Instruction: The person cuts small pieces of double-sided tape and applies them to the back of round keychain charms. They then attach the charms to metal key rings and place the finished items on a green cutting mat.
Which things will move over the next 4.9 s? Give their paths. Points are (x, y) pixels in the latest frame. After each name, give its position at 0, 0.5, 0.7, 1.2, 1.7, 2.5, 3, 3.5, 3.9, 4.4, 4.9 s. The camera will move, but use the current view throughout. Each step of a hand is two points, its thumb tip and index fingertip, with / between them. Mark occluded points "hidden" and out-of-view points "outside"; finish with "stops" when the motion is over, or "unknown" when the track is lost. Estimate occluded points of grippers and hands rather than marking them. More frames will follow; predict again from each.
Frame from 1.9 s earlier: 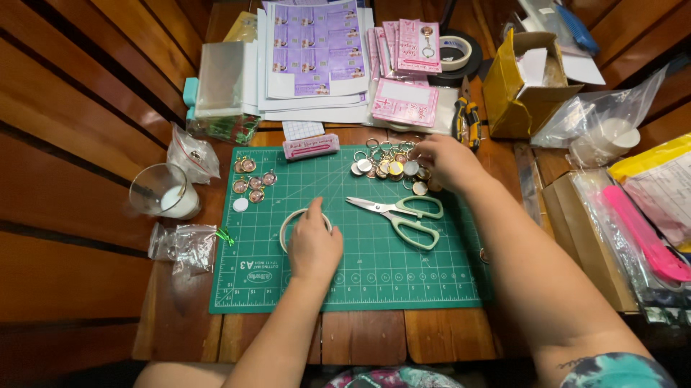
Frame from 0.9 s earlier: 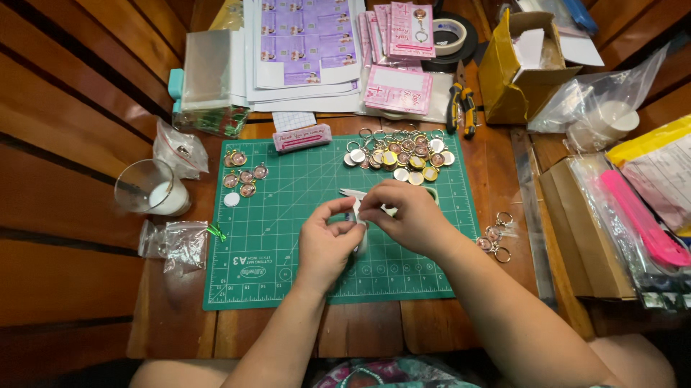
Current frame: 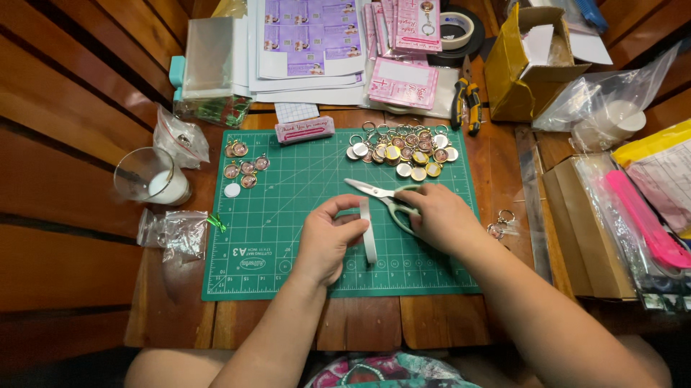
roll of double-sided tape: (368, 235) (370, 238) (372, 237) (373, 238) (349, 231) (290, 227) stops
pale green scissors: (393, 200) (438, 206) (434, 211) (432, 210) (425, 205) (403, 213) stops
round charm keychain: (487, 243) (487, 243) (487, 243) (487, 243) (487, 243) (496, 247) (501, 250) (481, 240) (466, 232) (447, 223) (412, 206)
small piece of double-sided tape: hidden hidden hidden hidden (372, 196) (387, 203) (536, 178) (569, 215) (548, 218) (506, 209) (418, 206)
left hand: (369, 226)/(364, 202) (371, 221)/(366, 200) (374, 222)/(369, 199) (377, 224)/(373, 201) (353, 225)/(356, 191) (394, 218)/(402, 193) (479, 247)/(494, 241) (488, 257)/(493, 263) (493, 255)/(498, 256) (454, 220)/(453, 210) (420, 219)/(419, 188)
right hand: (416, 219)/(400, 196) (435, 238)/(422, 185) (440, 248)/(422, 197) (432, 243)/(418, 201) (420, 238)/(410, 194) (408, 197)/(409, 192) (538, 181)/(549, 176) (576, 218)/(583, 214) (558, 223)/(564, 218) (506, 211)/(508, 207) (423, 203)/(424, 202)

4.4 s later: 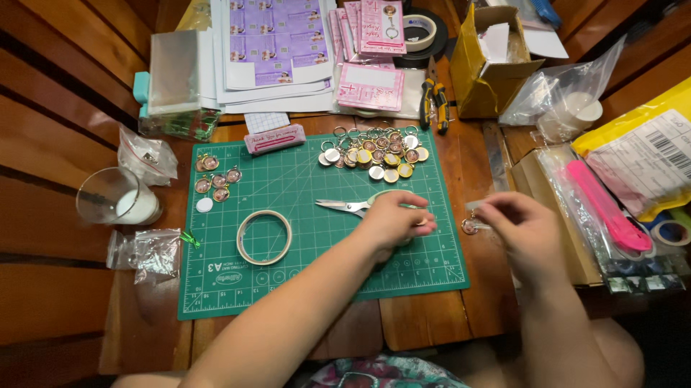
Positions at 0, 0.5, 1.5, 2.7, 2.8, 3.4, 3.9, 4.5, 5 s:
roll of double-sided tape: (265, 237) (265, 237) (265, 237) (265, 237) (265, 237) (254, 233) (315, 213) (324, 233) (329, 236)
round charm keychain: (420, 222) (384, 208) (378, 202) (366, 209) (366, 201) (381, 149) hidden hidden hidden
small piece of double-sided tape: (474, 205) (390, 207) hidden hidden hidden hidden hidden hidden hidden
left hand: (427, 218)/(426, 208) (394, 220)/(391, 189) (379, 202)/(379, 182) (363, 210)/(341, 165) (361, 213)/(334, 167) (289, 235)/(270, 204) (322, 213)/(296, 181) (328, 215)/(323, 196) (328, 221)/(324, 193)
right hand: (474, 206)/(476, 203) (394, 204)/(395, 202) (383, 202)/(381, 202) (373, 203)/(363, 193) (370, 193)/(364, 184) (384, 143)/(377, 136) (340, 195)/(332, 179) (331, 199)/(326, 194) (389, 230)/(375, 204)

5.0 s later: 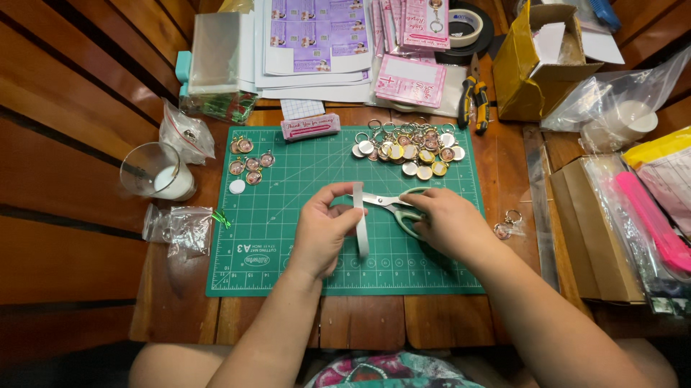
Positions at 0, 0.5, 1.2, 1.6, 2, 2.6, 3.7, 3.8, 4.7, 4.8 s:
roll of double-sided tape: (362, 228) (367, 230) (374, 234) (376, 235) (377, 236) (338, 204) (297, 206) stops
pale green scissors: (396, 206) (401, 209) (449, 212) (441, 210) (442, 210) (433, 200) (398, 215) stops
round charm keychain: (503, 230) (503, 230) (503, 230) (503, 230) (503, 230) (503, 230) (503, 230) (503, 230) (523, 219) (522, 218)
small piece of double-sided tape: hidden hidden hidden hidden hidden (383, 189) hidden hidden (593, 218) (593, 224)
left hand: (361, 214)/(358, 185) (367, 214)/(364, 188) (376, 213)/(374, 191) (381, 216)/(380, 193) (382, 218)/(381, 196) (347, 222)/(335, 166) (361, 220)/(354, 187) (383, 230)/(392, 203) (488, 243)/(495, 240) (490, 240)/(502, 236)
right hand: (419, 228)/(406, 201) (419, 224)/(399, 197) (442, 243)/(431, 188) (440, 241)/(425, 198) (441, 240)/(424, 198) (426, 234)/(420, 188) (402, 222)/(400, 197) (410, 220)/(410, 192) (598, 219)/(606, 216) (600, 224)/(608, 222)

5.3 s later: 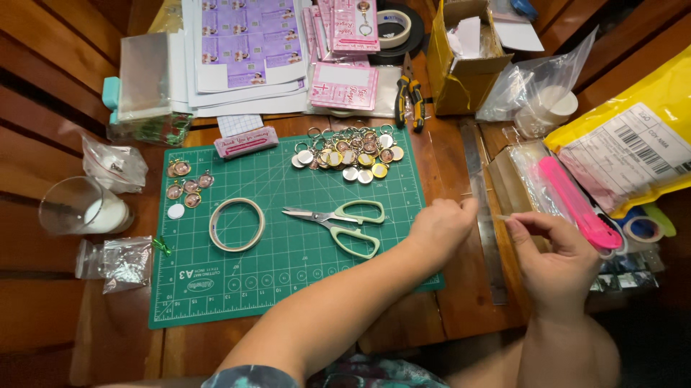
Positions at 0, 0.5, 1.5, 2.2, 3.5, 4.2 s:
roll of double-sided tape: (236, 224) (236, 224) (236, 224) (236, 224) (228, 218) (176, 264)
round charm keychain: (466, 202) (398, 207) (358, 199) (356, 201) (374, 142) hidden
small piece of double-sided tape: (498, 218) (415, 211) hidden hidden hidden hidden
left hand: (453, 223)/(459, 213) (399, 217)/(404, 195) (361, 206)/(358, 185) (354, 201)/(350, 191) (257, 235)/(257, 231) (190, 276)/(177, 293)
right hand: (511, 219)/(518, 216) (425, 205)/(425, 202) (363, 200)/(362, 199) (360, 205)/(356, 186) (372, 141)/(371, 128) (343, 243)/(333, 221)

